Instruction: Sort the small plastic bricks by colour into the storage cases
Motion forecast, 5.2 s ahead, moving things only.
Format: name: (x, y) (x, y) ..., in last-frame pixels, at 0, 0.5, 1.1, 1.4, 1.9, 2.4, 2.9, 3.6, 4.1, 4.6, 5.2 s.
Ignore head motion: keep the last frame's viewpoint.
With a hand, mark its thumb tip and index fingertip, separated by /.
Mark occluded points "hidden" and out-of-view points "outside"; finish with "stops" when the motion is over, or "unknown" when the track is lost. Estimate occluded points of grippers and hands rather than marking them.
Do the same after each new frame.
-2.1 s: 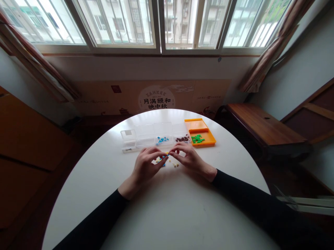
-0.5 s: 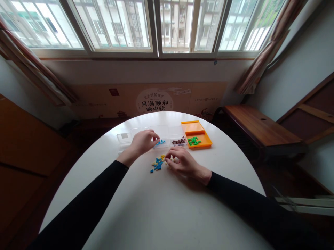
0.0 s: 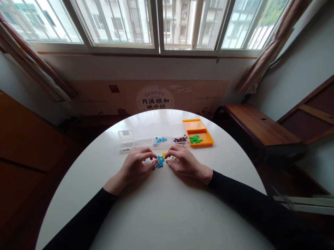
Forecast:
small blue brick: (153, 169) (154, 168) (157, 166) (163, 160) (164, 159) (163, 159) (157, 140) hidden hidden hidden hidden
small blue brick: hidden hidden hidden hidden hidden hidden (156, 168) (156, 168) (156, 168) (156, 165) (163, 162)
left hand: (157, 160)/(156, 161) (154, 169)/(154, 167) (154, 166)/(155, 167) (162, 161)/(161, 160) (163, 160)/(163, 159) (162, 160)/(163, 158) (156, 140)/(157, 140) (157, 137)/(157, 139) (153, 167)/(153, 165) (155, 165)/(156, 166) (161, 163)/(163, 163)
right hand: (168, 161)/(166, 161) (165, 167)/(163, 167) (168, 158)/(167, 159) (168, 158)/(167, 159) (166, 158)/(166, 158) (166, 159)/(165, 159) (170, 158)/(169, 160) (171, 159)/(172, 160) (168, 161)/(168, 162) (169, 162)/(168, 163) (165, 164)/(165, 164)

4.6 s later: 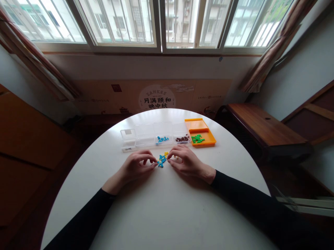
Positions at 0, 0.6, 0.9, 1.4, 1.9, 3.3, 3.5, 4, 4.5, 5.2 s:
small blue brick: (157, 164) (164, 161) (164, 160) (161, 158) (159, 137) hidden hidden hidden hidden hidden
small blue brick: hidden hidden hidden hidden hidden (164, 160) (164, 161) (165, 159) (164, 158) (161, 138)
left hand: (156, 163)/(157, 165) (162, 162)/(164, 162) (163, 161)/(164, 161) (160, 158)/(161, 157) (158, 136)/(158, 137) (161, 161)/(163, 161) (162, 162)/(163, 160) (162, 159)/(163, 158) (162, 159)/(164, 157) (162, 137)/(162, 139)
right hand: (170, 161)/(169, 161) (167, 162)/(167, 162) (167, 161)/(167, 162) (169, 162)/(167, 162) (169, 167)/(164, 167) (169, 162)/(168, 161) (168, 162)/(169, 162) (167, 161)/(167, 158) stops

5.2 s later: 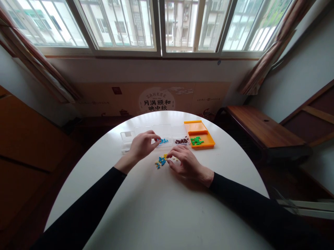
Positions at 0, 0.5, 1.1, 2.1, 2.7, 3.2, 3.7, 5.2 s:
small blue brick: hidden hidden (160, 164) (164, 160) (163, 161) (163, 160) (158, 146) hidden
left hand: (160, 140)/(160, 142) (160, 142)/(162, 142) (159, 163)/(159, 165) (162, 162)/(163, 162) (161, 161)/(162, 161) (161, 160)/(162, 161) (156, 146)/(157, 147) (158, 163)/(160, 164)

